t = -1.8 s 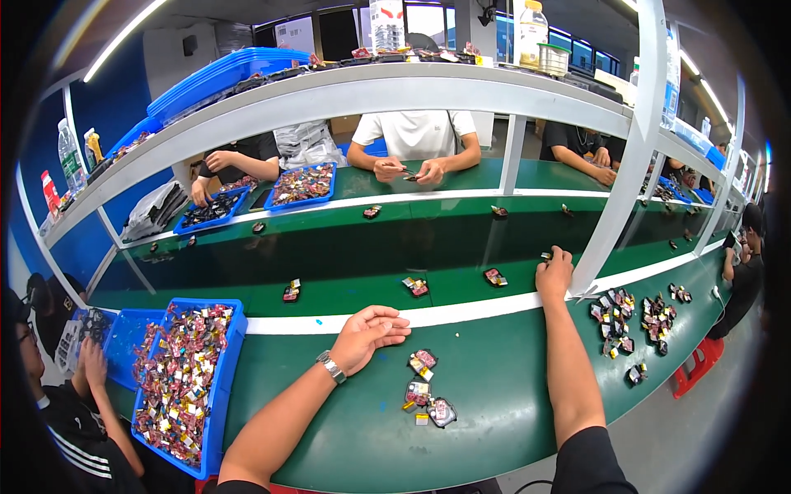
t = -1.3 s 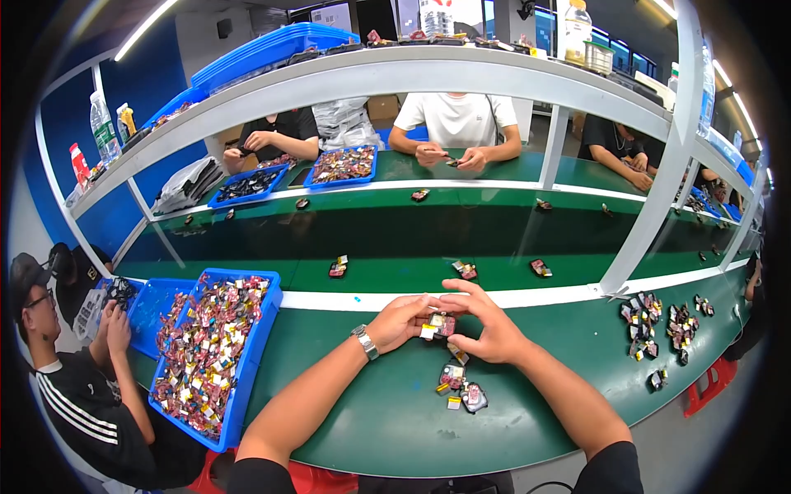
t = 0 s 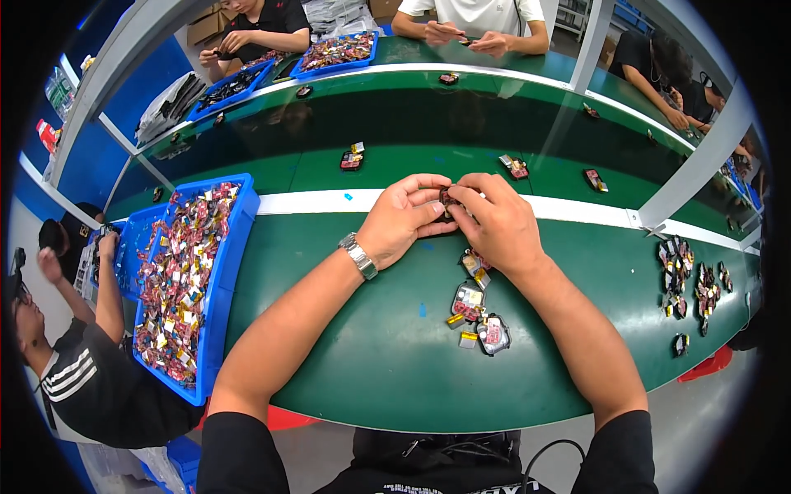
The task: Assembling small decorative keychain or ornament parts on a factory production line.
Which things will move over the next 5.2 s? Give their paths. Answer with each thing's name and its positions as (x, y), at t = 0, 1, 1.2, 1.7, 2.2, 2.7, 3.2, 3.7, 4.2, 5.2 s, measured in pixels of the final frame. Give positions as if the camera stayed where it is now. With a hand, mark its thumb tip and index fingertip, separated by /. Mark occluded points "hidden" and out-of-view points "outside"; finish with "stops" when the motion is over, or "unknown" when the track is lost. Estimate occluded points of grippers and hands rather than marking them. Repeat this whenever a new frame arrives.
right hand: (461, 206)/(461, 194) (467, 213)/(463, 202) (465, 219)/(469, 209) (463, 222)/(463, 214) (464, 221)/(463, 215) (458, 220)/(457, 214) (455, 224)/(452, 213) (455, 216)/(448, 204) (456, 214)/(448, 202) (456, 211)/(452, 197)

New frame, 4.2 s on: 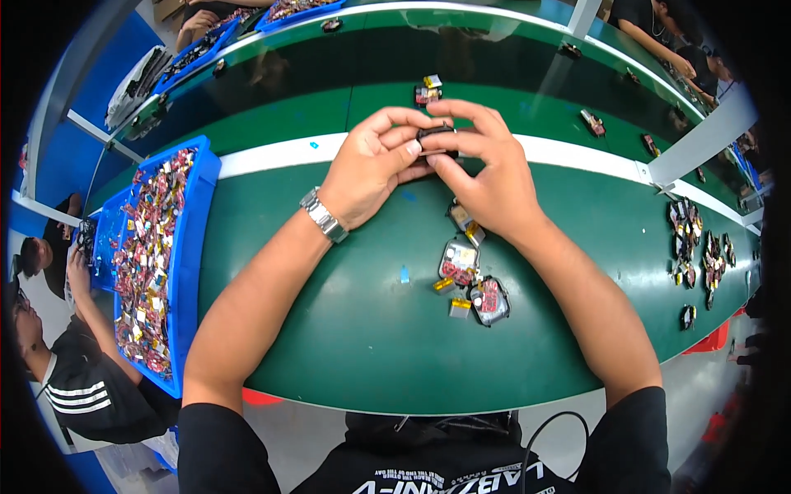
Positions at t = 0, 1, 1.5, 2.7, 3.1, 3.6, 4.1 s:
black plastic shell with pink circuit board and battery: (435, 140) (428, 139) (427, 144) (426, 149) (437, 163) (430, 162) (357, 99)
black plastic shell with pink circuit board and battery: (592, 122) (592, 122) (592, 122) (592, 122) (567, 153) (542, 182) (520, 207)
left hand: (422, 142)/(425, 121) (418, 141)/(422, 121) (423, 142)/(425, 125) (421, 144)/(424, 128) (429, 151)/(433, 141) (425, 149)/(430, 137) (347, 89)/(349, 84)
right hand: (439, 159)/(430, 146) (440, 156)/(434, 139) (439, 154)/(438, 142) (441, 160)/(442, 147) (611, 115)/(620, 97) (624, 137)/(630, 125) (514, 225)/(508, 172)

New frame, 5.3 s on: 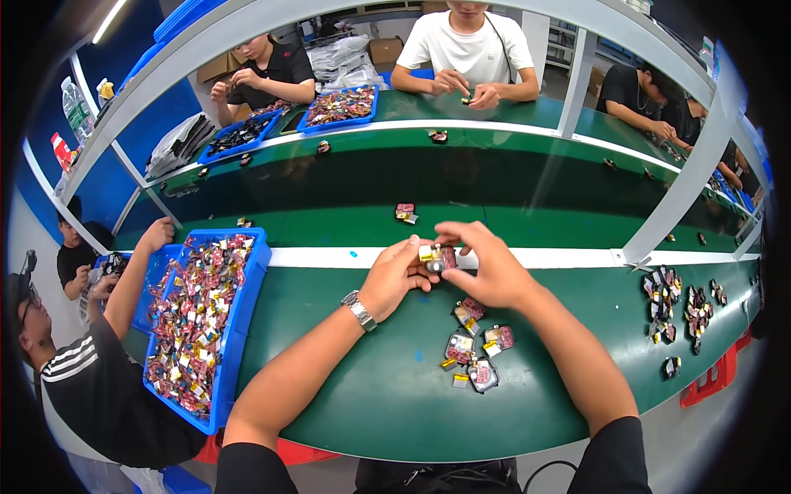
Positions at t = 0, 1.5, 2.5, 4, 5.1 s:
left hand: (420, 245)/(435, 245) (435, 274)/(442, 250) (430, 268)/(438, 249) (426, 261)/(432, 246) (430, 262)/(434, 248)
right hand: (458, 266)/(449, 225) (446, 274)/(448, 269) (443, 273)/(442, 266) (437, 273)/(432, 262) (442, 265)/(445, 257)

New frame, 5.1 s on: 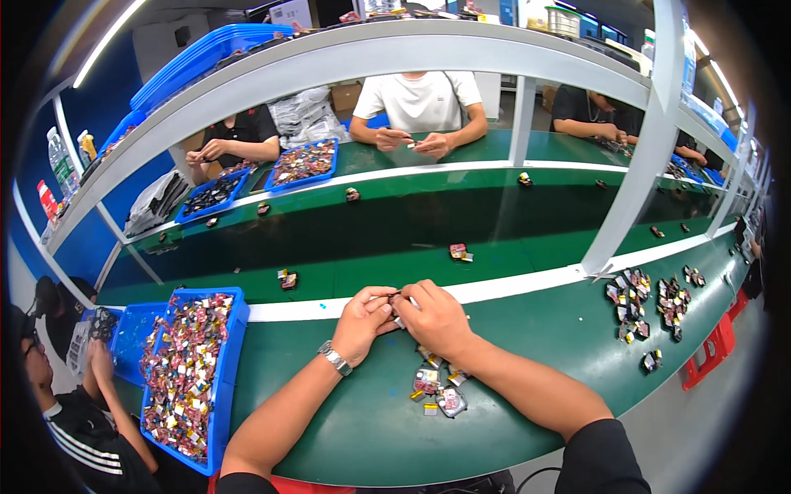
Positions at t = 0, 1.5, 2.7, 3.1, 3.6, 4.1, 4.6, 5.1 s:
black plastic shell with pink circuit board and battery: (397, 306) (584, 231) stops
black plastic shell with pink circuit board and battery: (288, 279) (288, 279) (374, 303) (366, 306) (383, 305) (393, 307) (384, 308) (384, 307)
left hand: (390, 306)/(394, 293) (391, 330)/(402, 327) (370, 303)/(374, 282) (363, 312)/(367, 292) (364, 311)/(365, 291) (384, 319)/(388, 297) (378, 314)/(383, 298) (375, 313)/(382, 299)
right hand: (401, 308)/(402, 301) (317, 287)/(334, 267) (404, 313)/(401, 297) (377, 313)/(377, 301) (387, 319)/(388, 316) (396, 319)/(392, 313) (390, 322)/(387, 316) (389, 321)/(384, 314)

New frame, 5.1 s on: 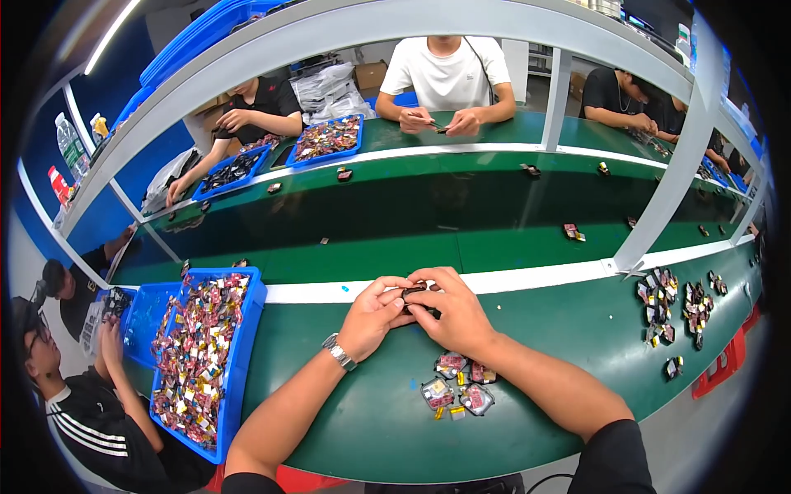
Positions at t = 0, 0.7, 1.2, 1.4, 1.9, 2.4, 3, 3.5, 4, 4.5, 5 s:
black plastic shell with pink circuit board and battery: (414, 294) (410, 292) (403, 293) (401, 293) (400, 300) (401, 299) (455, 254) (498, 238) (513, 240) (547, 246) (547, 246)
black plastic shell with pink circuit board and battery: (241, 263) (241, 263) (241, 263) (241, 263) (241, 263) (241, 263) (241, 263) (275, 266) (291, 268) (412, 302) (398, 304)
left hand: (401, 298)/(410, 283) (398, 295)/(406, 284) (398, 290)/(401, 277) (398, 289)/(401, 276) (400, 289)/(404, 278) (401, 288)/(404, 276) (397, 285)/(395, 261) (292, 259)/(283, 233) (296, 265)/(297, 251) (406, 273)/(407, 258) (411, 286)/(418, 269)
right hand: (416, 308)/(412, 300) (414, 308)/(406, 297) (418, 302)/(411, 293) (416, 302)/(409, 291) (418, 297)/(412, 287) (417, 299)/(411, 286) (463, 261)/(462, 246) (492, 240)/(497, 217) (481, 244)/(482, 224) (420, 293)/(418, 273) (427, 297)/(419, 283)

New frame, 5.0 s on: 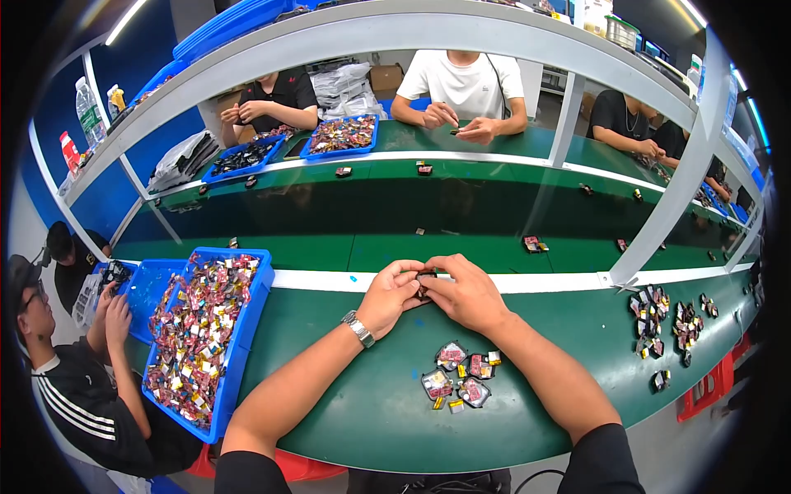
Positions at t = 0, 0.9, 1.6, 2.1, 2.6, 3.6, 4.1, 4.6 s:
black plastic shell with pink circuit board and battery: (424, 285) (430, 288) (449, 279) (448, 278) (446, 278) (430, 281) (432, 288) (433, 294)

